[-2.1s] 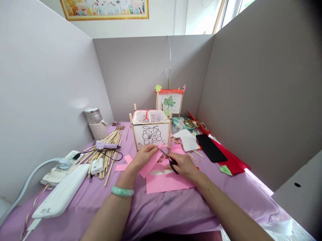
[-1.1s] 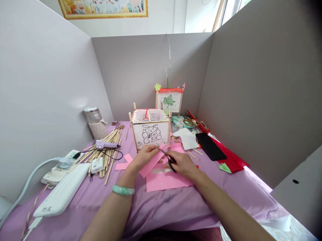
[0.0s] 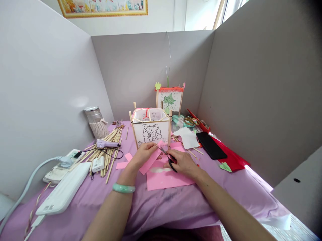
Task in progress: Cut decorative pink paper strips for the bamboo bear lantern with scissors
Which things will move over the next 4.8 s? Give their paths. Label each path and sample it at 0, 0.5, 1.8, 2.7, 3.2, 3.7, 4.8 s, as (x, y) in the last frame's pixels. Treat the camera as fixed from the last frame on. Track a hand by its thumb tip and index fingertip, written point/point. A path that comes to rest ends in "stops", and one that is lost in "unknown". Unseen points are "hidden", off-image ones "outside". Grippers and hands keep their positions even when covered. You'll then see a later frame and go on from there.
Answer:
black-handled scissors: (168, 155) (168, 156) (168, 155) (169, 156) (176, 153) (178, 151) (174, 154)
left hand: (161, 146)/(161, 149) (160, 144)/(160, 148) (162, 147)/(162, 150) (162, 148)/(162, 153) (157, 148)/(159, 150) (155, 146)/(157, 150) (157, 152)/(157, 158)
right hand: (164, 165)/(165, 155) (165, 165)/(165, 156) (165, 164)/(165, 156) (164, 164)/(165, 156) (178, 163)/(174, 151) (184, 159)/(176, 149) (183, 160)/(176, 151)

